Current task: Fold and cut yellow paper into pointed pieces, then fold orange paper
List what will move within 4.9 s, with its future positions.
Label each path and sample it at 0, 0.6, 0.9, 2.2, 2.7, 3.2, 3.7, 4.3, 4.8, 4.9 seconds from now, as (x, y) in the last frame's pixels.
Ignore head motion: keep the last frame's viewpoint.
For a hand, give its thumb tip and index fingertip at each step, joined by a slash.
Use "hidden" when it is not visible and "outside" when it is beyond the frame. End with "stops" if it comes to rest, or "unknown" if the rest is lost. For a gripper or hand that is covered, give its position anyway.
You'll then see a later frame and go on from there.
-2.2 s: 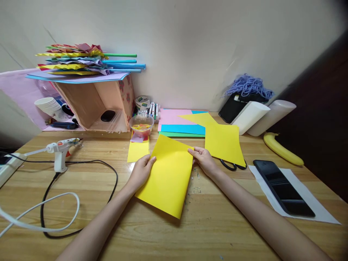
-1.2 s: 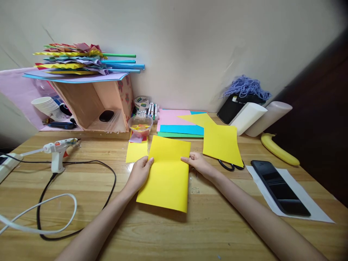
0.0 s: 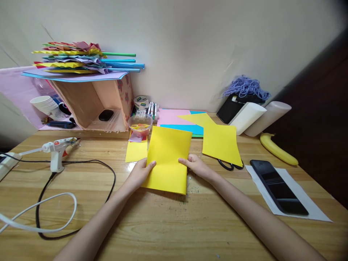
large creased yellow paper sheet: (167, 159) (169, 153) (167, 153) (164, 147) (162, 147) (160, 144) (174, 137) (174, 139) (168, 140) (171, 139)
left hand: (158, 162)/(159, 162) (158, 161)/(159, 162) (156, 160)/(157, 161) (153, 156)/(155, 156) (152, 155)/(153, 156) (151, 154)/(151, 155) (159, 157)/(157, 158) (165, 164)/(165, 176) stops
right hand: (178, 160)/(177, 164) (179, 158)/(176, 158) (177, 164)/(175, 160) (176, 168)/(172, 161) (177, 173)/(171, 164) (178, 167)/(176, 170) (175, 160)/(179, 165) (178, 156)/(180, 167) (177, 158)/(178, 160) (172, 164)/(172, 164)

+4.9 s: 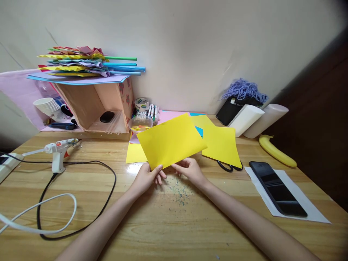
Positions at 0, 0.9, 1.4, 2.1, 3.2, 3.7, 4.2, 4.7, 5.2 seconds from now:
large creased yellow paper sheet: (171, 141) (165, 136) (166, 146) (163, 153) (165, 147) (166, 147) (162, 150) (184, 149) (188, 152)
left hand: (165, 165)/(166, 178) (146, 155)/(144, 166) (147, 159)/(142, 166) unknown
right hand: (172, 165)/(172, 165) (185, 151)/(185, 154) (184, 153)/(182, 150) (179, 159)/(177, 157) (179, 159)/(177, 157) (184, 154)/(180, 153) (186, 159)/(177, 151) (173, 172)/(168, 163) (174, 174)/(170, 163)

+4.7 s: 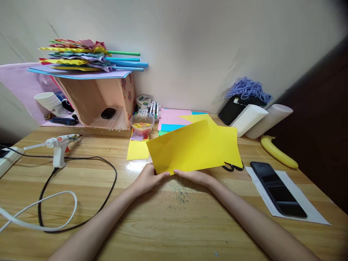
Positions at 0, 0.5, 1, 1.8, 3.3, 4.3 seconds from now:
large creased yellow paper sheet: (186, 147) (189, 151) (173, 139) (166, 137) (169, 162) (169, 156)
left hand: (170, 173)/(172, 169) (168, 173)/(172, 168) (154, 160)/(156, 161) (148, 154)/(149, 155) (170, 178)/(169, 165) (149, 156)/(143, 142)
right hand: (174, 170)/(169, 161) (174, 171)/(171, 161) (180, 160)/(178, 160) (184, 154)/(186, 157) (185, 168)/(183, 166) (182, 186)/(173, 167)

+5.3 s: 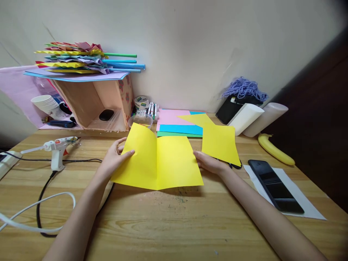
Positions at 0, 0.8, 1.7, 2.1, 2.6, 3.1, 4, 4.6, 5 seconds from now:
large creased yellow paper sheet: (157, 161) (164, 186) (166, 189) (167, 189) (164, 175) (165, 176) (168, 179) (145, 186) (145, 186)
yellow paper half sheet: hidden hidden hidden hidden hidden hidden hidden (201, 180) (160, 171)
left hand: (136, 151)/(129, 140) (154, 163)/(157, 157) (155, 163)/(159, 154) (155, 163)/(159, 155) (160, 168)/(159, 153) (162, 170)/(157, 154) unknown
right hand: (192, 154)/(182, 157) (190, 155)/(190, 159) (193, 161)/(202, 170) (197, 166)/(198, 173) (192, 156)/(194, 161) (193, 159)/(203, 167) (209, 180)/(208, 182) (216, 182)/(213, 179) (175, 168)/(174, 167)

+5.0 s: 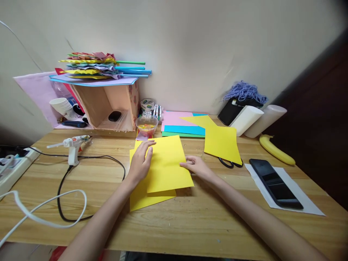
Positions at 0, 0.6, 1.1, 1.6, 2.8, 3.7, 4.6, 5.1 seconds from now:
yellow paper half sheet: (167, 164) (148, 172) stops
rectangular yellow paper: (222, 144) (222, 141) (224, 140) (199, 139) (179, 171) (173, 176) stops
left hand: (152, 149)/(157, 144) (171, 168)/(176, 162) (173, 168)/(177, 163) (169, 160)/(174, 159) (160, 161)/(161, 153) (151, 155)/(155, 152) (162, 163)/(168, 155) (163, 164)/(168, 155)
right hand: (179, 164)/(178, 163) (221, 145)/(227, 141) (232, 143)/(238, 142) (212, 145)/(210, 145) (190, 161)/(185, 155) (187, 174)/(175, 171) (185, 175)/(174, 173) (185, 176)/(175, 173)

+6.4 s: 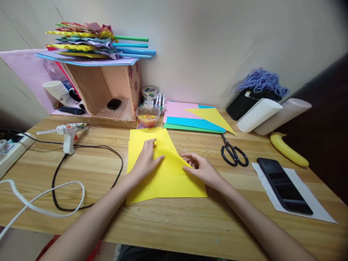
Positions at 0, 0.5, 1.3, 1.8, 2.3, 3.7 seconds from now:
rectangular yellow paper: (173, 170) (171, 177) (167, 187) (165, 190) (161, 189) (157, 182)
left hand: (163, 155)/(158, 140) (169, 157)/(165, 164) (171, 164)/(164, 171) (170, 166)/(165, 172) (168, 166)/(159, 170) (165, 162)/(163, 165)
right hand: (185, 167)/(181, 158) (182, 168)/(176, 164) (190, 153)/(185, 152) (190, 153)/(189, 152) (191, 157)/(189, 156) (191, 154)/(190, 153)

